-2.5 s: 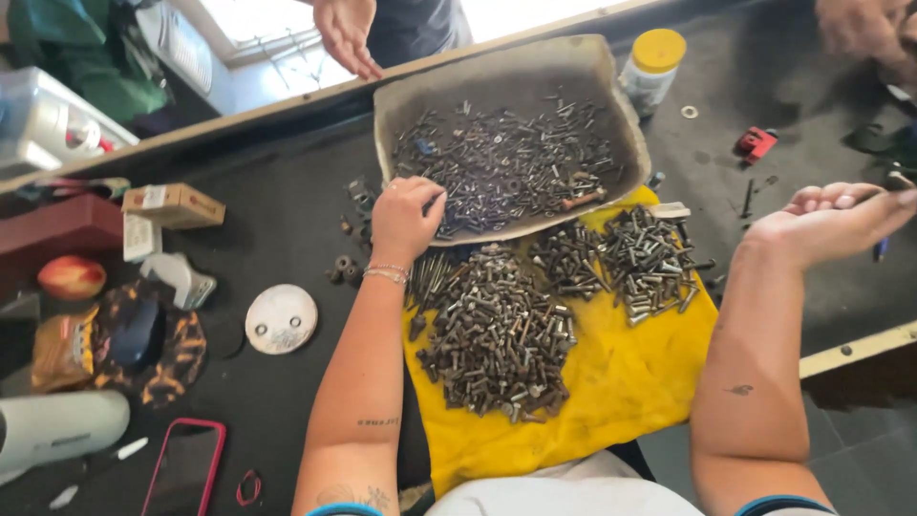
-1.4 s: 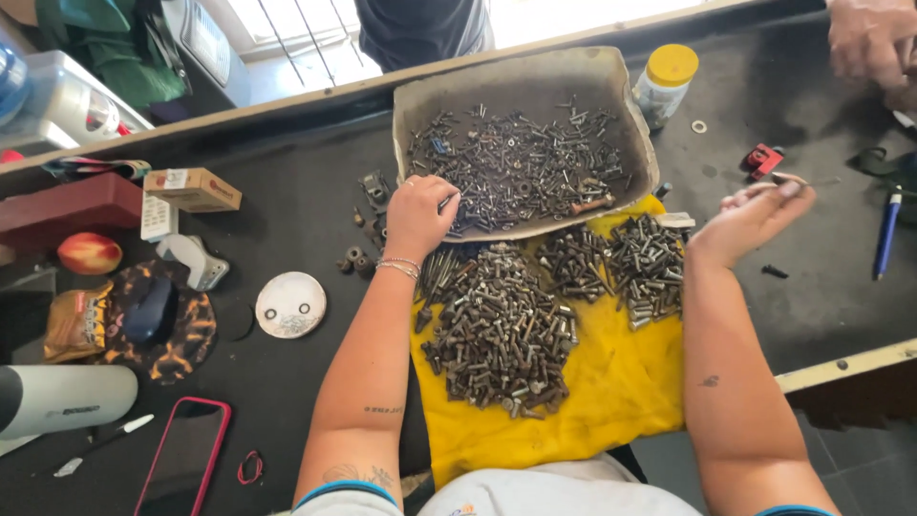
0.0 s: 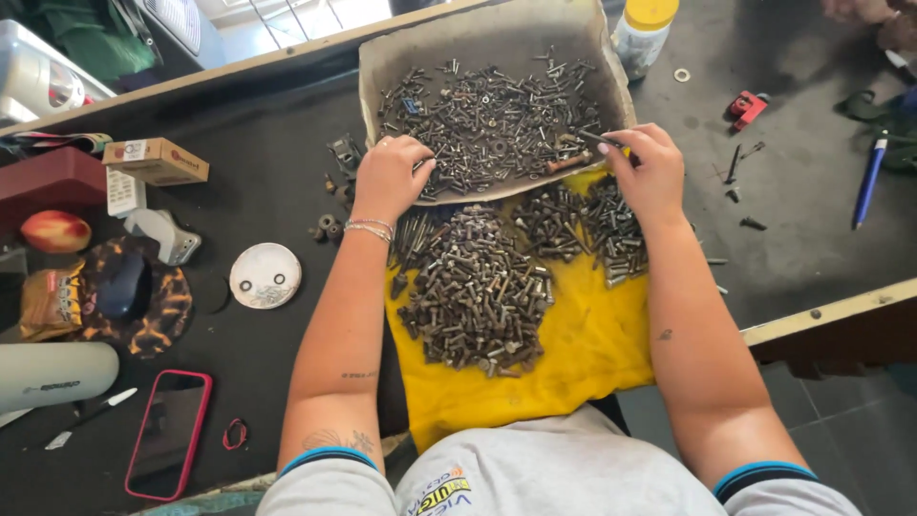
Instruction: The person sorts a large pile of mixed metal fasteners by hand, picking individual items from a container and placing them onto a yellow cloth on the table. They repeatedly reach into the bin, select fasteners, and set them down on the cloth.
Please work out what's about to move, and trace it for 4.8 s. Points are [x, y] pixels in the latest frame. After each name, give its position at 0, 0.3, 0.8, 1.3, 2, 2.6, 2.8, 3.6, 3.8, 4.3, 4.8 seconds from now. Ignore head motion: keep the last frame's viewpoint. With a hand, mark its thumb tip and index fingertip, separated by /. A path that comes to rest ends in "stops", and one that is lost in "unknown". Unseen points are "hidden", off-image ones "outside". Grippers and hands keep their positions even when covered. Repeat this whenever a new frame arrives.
long thin screws: [423, 162] hidden hidden hidden [501, 87] [486, 178] [470, 211] [416, 240] [414, 233] hidden hidden
left hand: [432, 162]/[430, 157] [482, 115]/[480, 98] [501, 89]/[496, 86] [494, 95]/[484, 87] [499, 90]/[495, 79] [503, 187]/[508, 157] [480, 224]/[491, 194] [414, 254]/[424, 215] [408, 258]/[405, 217] [407, 260]/[412, 230] [391, 252]/[401, 228]

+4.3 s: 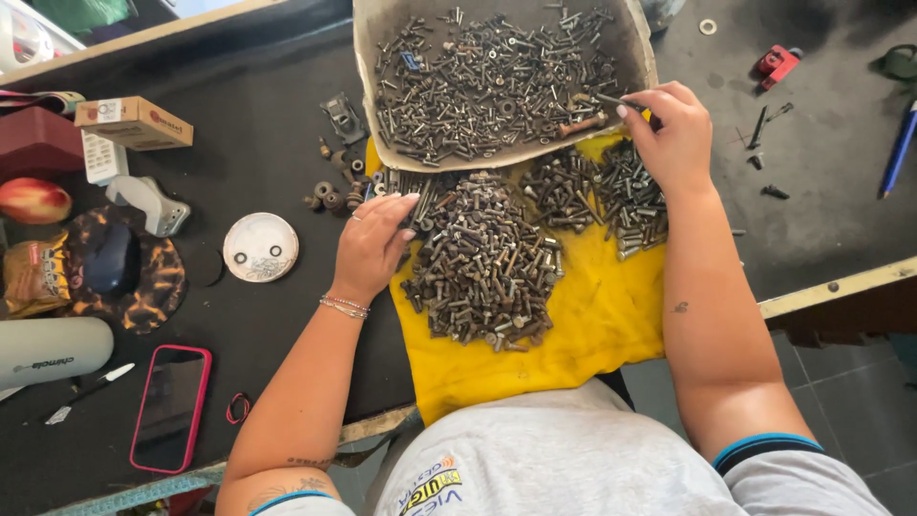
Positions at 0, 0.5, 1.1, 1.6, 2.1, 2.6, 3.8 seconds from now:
thin dark metal pick tool: [619, 102] [612, 103] [619, 94] [616, 97] [606, 108] [603, 111] [607, 117]
left hand: [411, 230]/[416, 198] [394, 221]/[404, 196] [391, 220]/[406, 199] [385, 215]/[401, 191] [385, 214]/[401, 193] [388, 213]/[401, 202] [387, 210]/[399, 206]
right hand: [625, 107]/[626, 100] [618, 108]/[620, 101] [620, 102]/[623, 92] [616, 103]/[619, 91] [604, 114]/[605, 104] [601, 117]/[603, 107] [598, 122]/[601, 113]

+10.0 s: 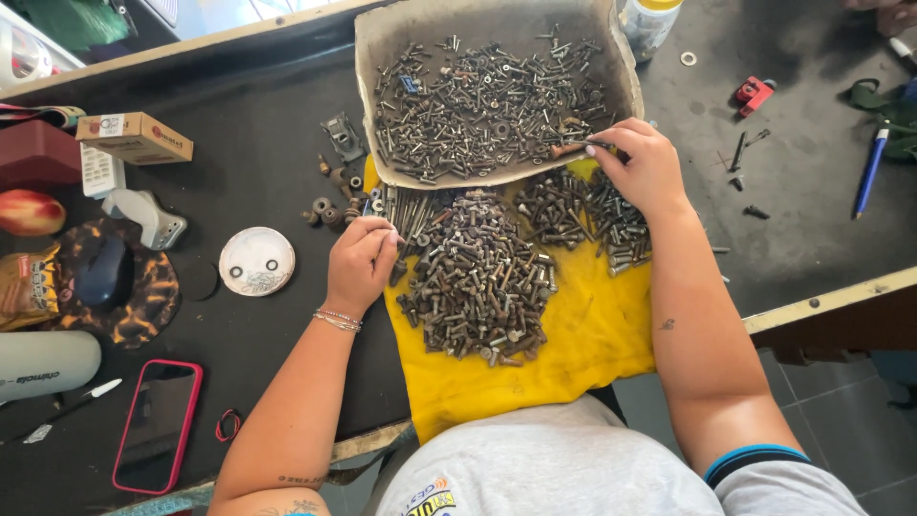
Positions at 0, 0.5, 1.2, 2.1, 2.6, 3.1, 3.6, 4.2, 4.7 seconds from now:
thin dark metal pick tool: [598, 143] [599, 144] [599, 144] [599, 143] [599, 145] [572, 154] [574, 148] [661, 117] [644, 120]
right hand: [591, 148]/[591, 138] [591, 148]/[591, 138] [591, 146]/[591, 138] [590, 147]/[591, 138] [588, 148]/[589, 138] [566, 157]/[566, 151] [577, 143]/[580, 140] [648, 109]/[649, 108] [630, 119]/[635, 112]

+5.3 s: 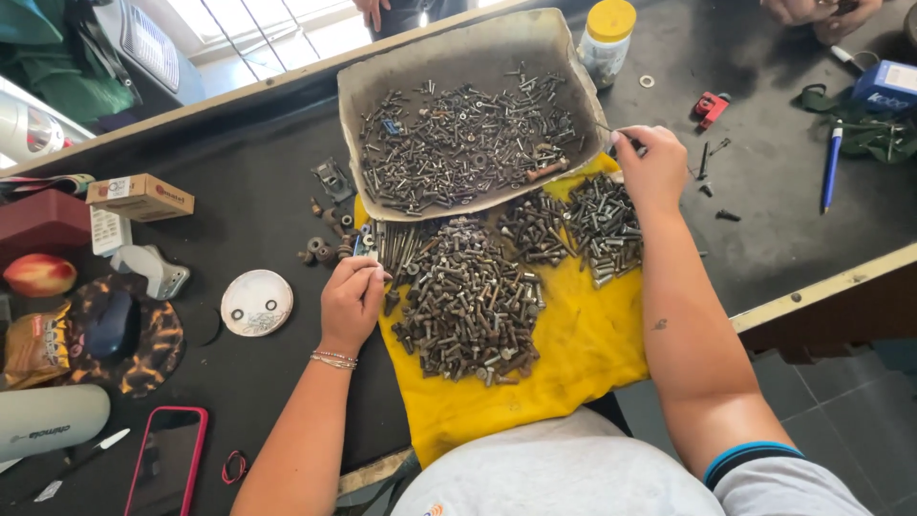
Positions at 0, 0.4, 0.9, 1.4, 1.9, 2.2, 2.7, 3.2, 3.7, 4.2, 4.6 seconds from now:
right hand: [615, 135]/[619, 133] [603, 141]/[607, 136] [614, 133]/[617, 132] [608, 136]/[610, 133] [610, 141]/[611, 136] [623, 136]/[626, 134] [619, 128]/[620, 133] [608, 134]/[614, 146] stops

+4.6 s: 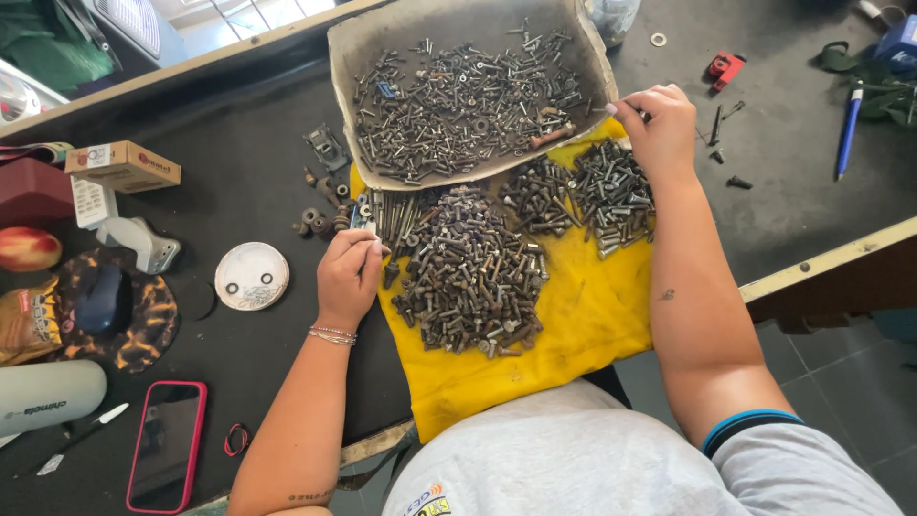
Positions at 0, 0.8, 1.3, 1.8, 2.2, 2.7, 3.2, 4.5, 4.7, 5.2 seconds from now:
thin dark metal pick tool: [616, 109] [637, 94] [623, 101] [695, 62] [714, 82] [706, 72] [684, 72] [585, 211] [593, 194] [607, 177]
right hand: [609, 104]/[617, 113] [630, 85]/[637, 102] [616, 100]/[621, 100] [685, 69]/[687, 62] [727, 74]/[717, 94] [721, 65]/[705, 72] [691, 65]/[674, 72] [588, 208]/[583, 215] [590, 184]/[588, 195] [608, 169]/[605, 187]

